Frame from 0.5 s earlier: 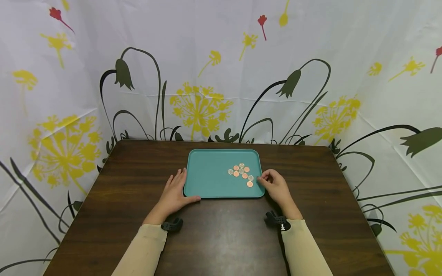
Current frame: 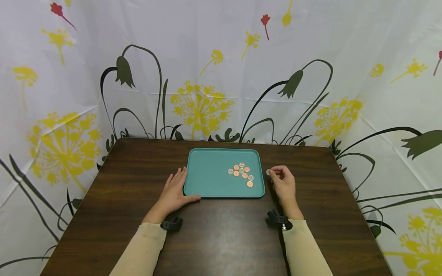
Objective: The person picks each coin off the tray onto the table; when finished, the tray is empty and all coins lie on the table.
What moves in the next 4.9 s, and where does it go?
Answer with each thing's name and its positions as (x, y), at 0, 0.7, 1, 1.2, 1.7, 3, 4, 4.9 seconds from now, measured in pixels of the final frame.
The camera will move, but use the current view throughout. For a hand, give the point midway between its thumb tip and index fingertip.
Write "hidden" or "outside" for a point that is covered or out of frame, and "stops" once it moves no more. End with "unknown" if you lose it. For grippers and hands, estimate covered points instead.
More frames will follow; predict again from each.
silver coin: (269, 172) (281, 154) (278, 155) stops
copper coin: (250, 184) (250, 184) (250, 184) (250, 184) (250, 184) (250, 184) (250, 184) (260, 170)
right hand: (261, 170) (274, 153) (272, 154) (270, 154) (268, 154) (249, 172) (240, 182) (253, 171)

